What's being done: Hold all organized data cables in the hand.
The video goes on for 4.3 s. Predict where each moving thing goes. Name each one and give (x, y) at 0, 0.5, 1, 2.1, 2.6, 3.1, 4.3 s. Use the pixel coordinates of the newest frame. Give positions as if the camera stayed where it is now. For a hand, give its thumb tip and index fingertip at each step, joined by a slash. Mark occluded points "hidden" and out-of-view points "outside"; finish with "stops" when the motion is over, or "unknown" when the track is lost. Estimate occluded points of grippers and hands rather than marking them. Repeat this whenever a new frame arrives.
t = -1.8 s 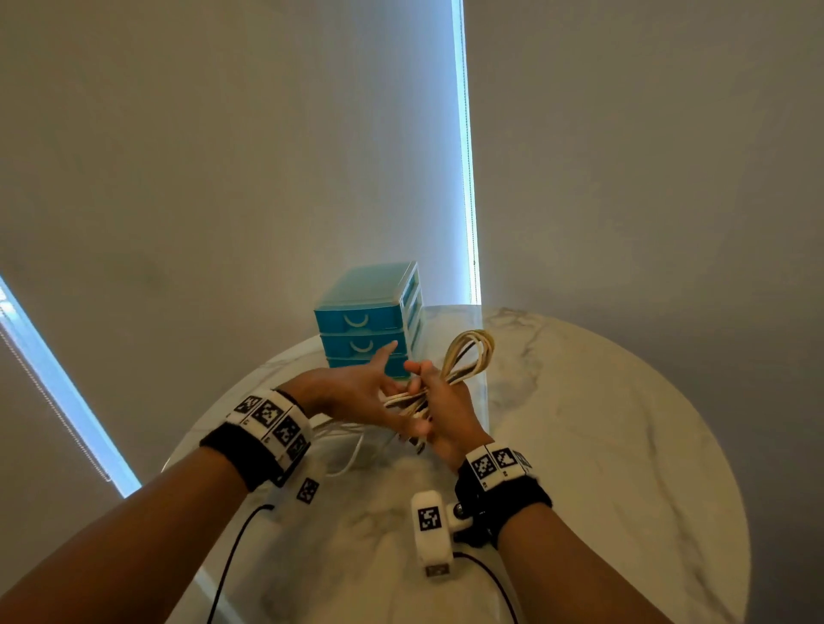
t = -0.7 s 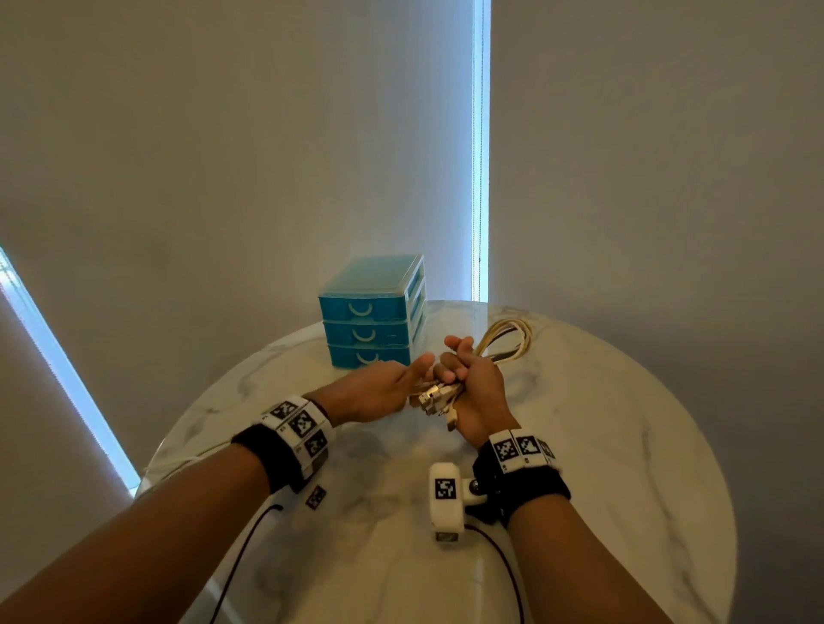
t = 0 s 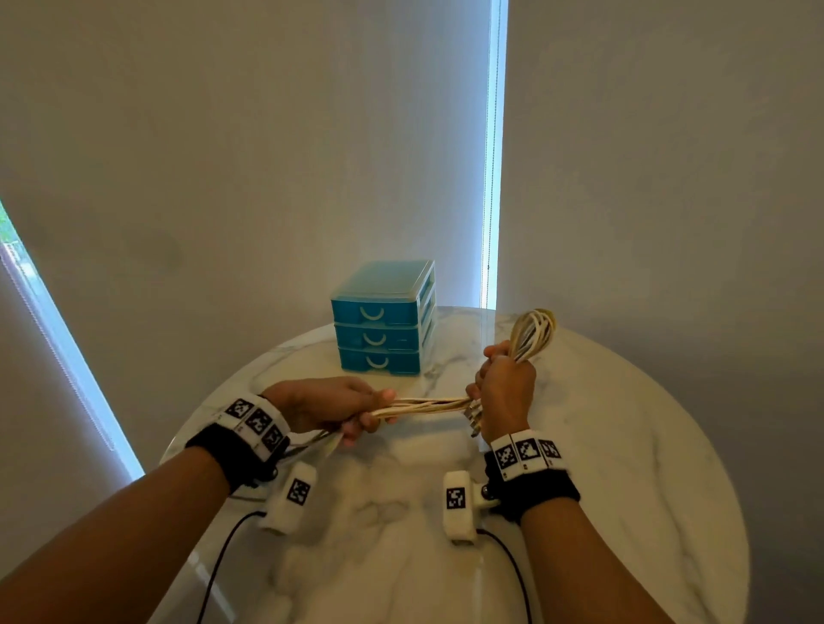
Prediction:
bundle of mostly white data cables: (505, 373) (511, 359) (395, 395) (395, 392) (388, 393) (402, 392) (463, 363)
left hand: (396, 389)/(392, 421) (420, 378)/(384, 405) (410, 327)/(390, 356) (402, 354)/(382, 356) (391, 366)/(384, 368) (380, 367)/(384, 371) (391, 319)/(400, 381)
right hand: (494, 372)/(481, 354) (505, 351)/(486, 344) (414, 324)/(358, 373) (385, 436)/(388, 419) (352, 393)/(332, 416) (386, 363)/(401, 420) (475, 323)/(430, 350)

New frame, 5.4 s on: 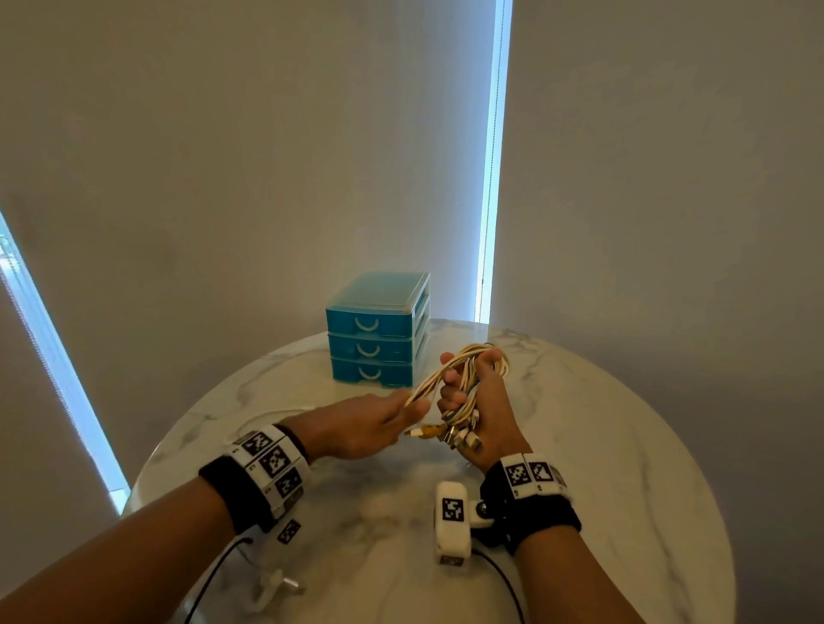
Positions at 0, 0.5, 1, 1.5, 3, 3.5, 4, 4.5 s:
bundle of mostly white data cables: (469, 385) (462, 382) (453, 389) (440, 384) (455, 385) (497, 383) (515, 389) (509, 374)
left hand: (432, 401)/(427, 415) (423, 390)/(422, 406) (433, 390)/(429, 416) (446, 367)/(437, 321) (467, 360)/(472, 308) (430, 411)/(432, 431) (420, 410)/(439, 396) (455, 393)/(438, 433)
right hand: (480, 351)/(443, 357) (477, 347)/(431, 349) (424, 349)/(427, 400) (418, 372)/(410, 406) (433, 357)/(415, 381) (490, 347)/(464, 347) (500, 348)/(491, 346) (493, 332)/(470, 348)

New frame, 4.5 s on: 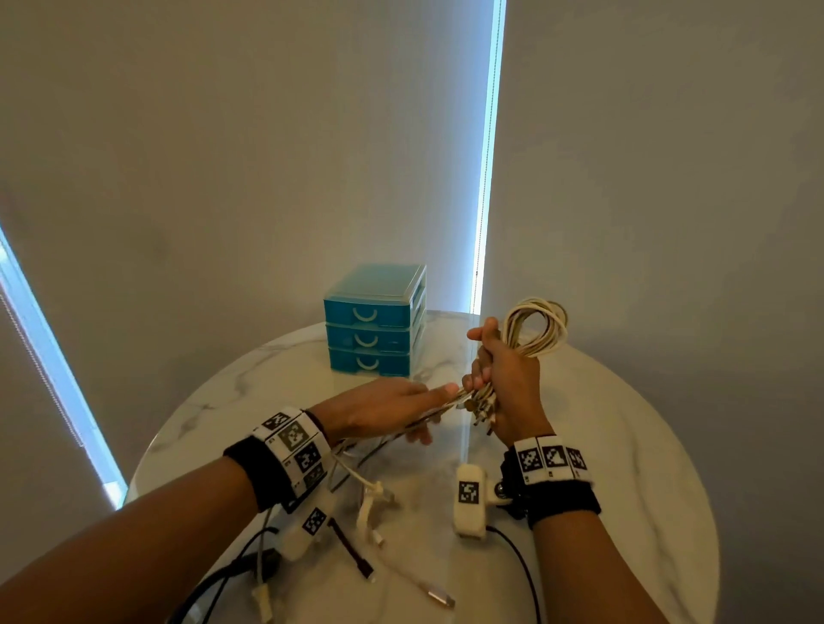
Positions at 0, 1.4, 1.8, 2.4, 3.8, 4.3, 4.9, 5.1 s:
bundle of mostly white data cables: (507, 363) (537, 368) (526, 360) (536, 364) (530, 355) (446, 369) (380, 419) (371, 430)
left hand: (455, 381)/(437, 421) (331, 305)/(309, 345) (364, 338)/(359, 333) (469, 374)/(482, 407) (441, 384)/(425, 417) (448, 413)/(439, 408) (392, 378)/(385, 391) (389, 390)/(365, 403)
right hand: (492, 322)/(468, 338) (547, 320)/(522, 327) (523, 313)/(501, 323) (528, 318)/(513, 320) (522, 322)/(503, 326) (416, 326)/(409, 372) (377, 349)/(345, 418) (330, 452)/(342, 448)

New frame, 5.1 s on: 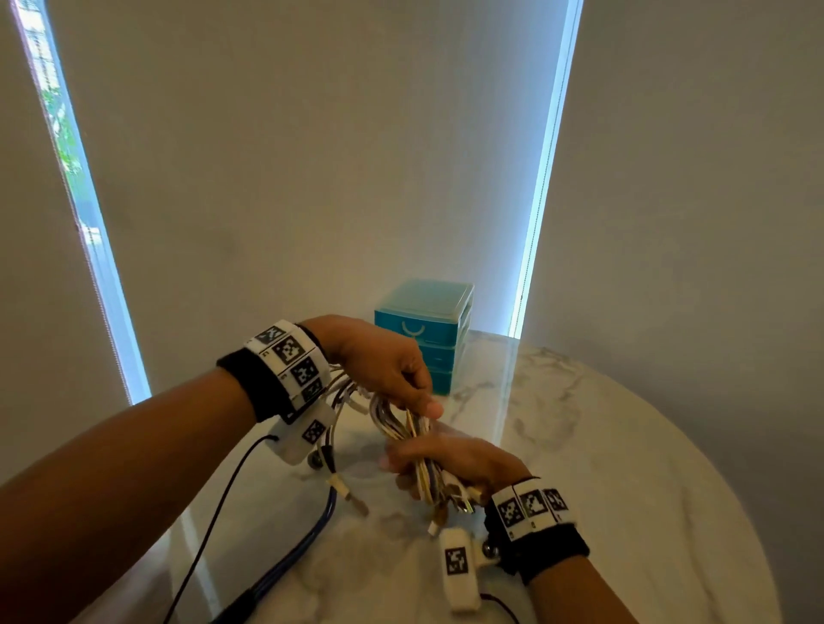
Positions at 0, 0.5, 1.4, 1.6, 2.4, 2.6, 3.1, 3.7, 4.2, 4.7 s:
bundle of mostly white data cables: (417, 444) (439, 412) (506, 403) (512, 405) (502, 413) (487, 408) (460, 418) (468, 427) (473, 434) (466, 416)
left hand: (439, 406)/(413, 416) (432, 381)/(430, 345) (418, 310)/(383, 352) (398, 316)/(410, 360) (494, 426)/(495, 426) (444, 398)/(451, 372) (429, 377)/(416, 353) (474, 351)/(460, 365) (493, 404)/(432, 420) (424, 379)/(407, 404)
right hand: (377, 460)/(386, 457) (433, 447)/(438, 439) (497, 425)/(505, 429) (507, 425)/(519, 418) (478, 408)/(465, 406) (472, 429)/(483, 429) (439, 441)/(458, 428) (444, 436)/(472, 429) (452, 411)/(452, 420) (452, 438)/(464, 439)

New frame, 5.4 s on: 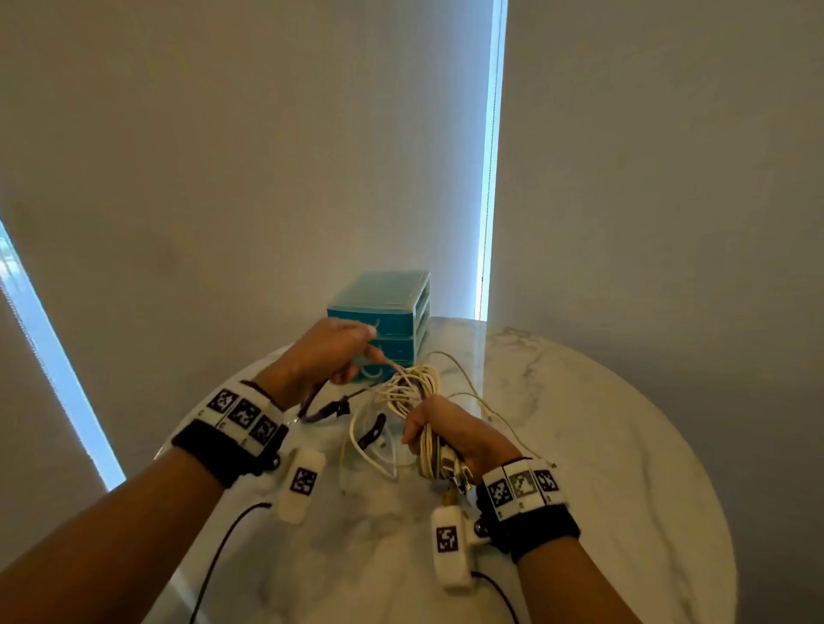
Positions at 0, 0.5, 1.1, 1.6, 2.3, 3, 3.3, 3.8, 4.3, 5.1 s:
bundle of mostly white data cables: (420, 409) (406, 461) (414, 408) (414, 399) (478, 366) (481, 366) (468, 380) (478, 383) (484, 381) (499, 378)
left hand: (372, 328)/(381, 345) (381, 464)/(445, 423) (395, 398)/(382, 399) (398, 340)/(389, 376) (442, 322)/(451, 349) (436, 337)/(448, 380) (443, 349)/(460, 370) (460, 358)/(465, 340) (457, 379)/(464, 378) (449, 359)/(471, 408)
right hand: (405, 442)/(409, 440) (378, 478)/(390, 460) (408, 449)/(416, 447) (407, 441)/(407, 448) (480, 328)/(463, 386) (486, 332)/(454, 375) (445, 339)/(439, 388) (453, 342)/(450, 363) (465, 346)/(446, 359) (501, 331)/(490, 357)

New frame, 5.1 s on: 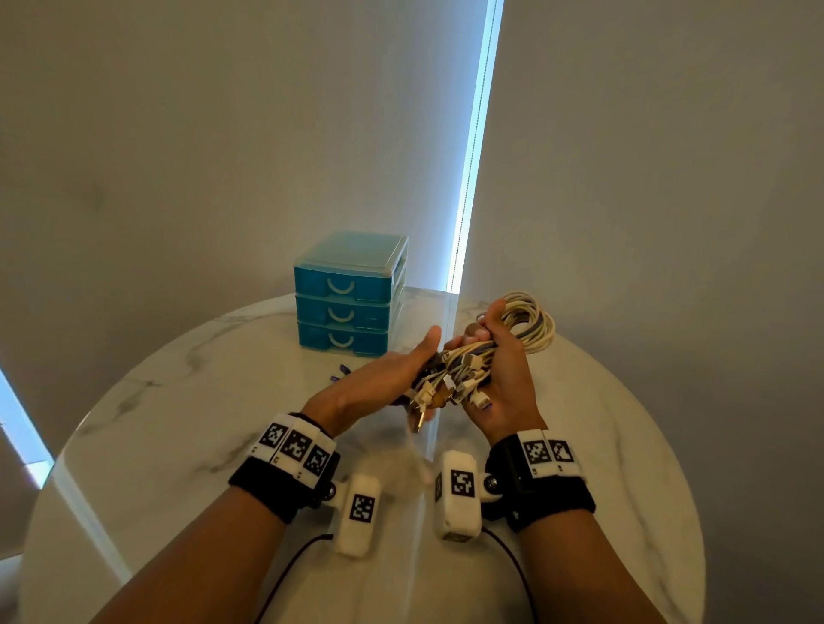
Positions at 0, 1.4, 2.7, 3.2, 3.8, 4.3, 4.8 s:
bundle of mostly white data cables: (488, 351) (499, 347) (422, 382) (431, 382) (452, 365) stops
left hand: (435, 328)/(454, 382) (441, 350)/(435, 344) (423, 327)/(414, 342) (427, 344)/(423, 339) (410, 321)/(408, 289) (428, 325)/(422, 318) (409, 270)/(392, 276)
right hand: (492, 300)/(480, 328) (487, 307)/(481, 338) (388, 396)/(386, 383) (384, 383)/(392, 387) (420, 352)/(414, 364) (403, 361)/(413, 359) (419, 350)/(409, 357)

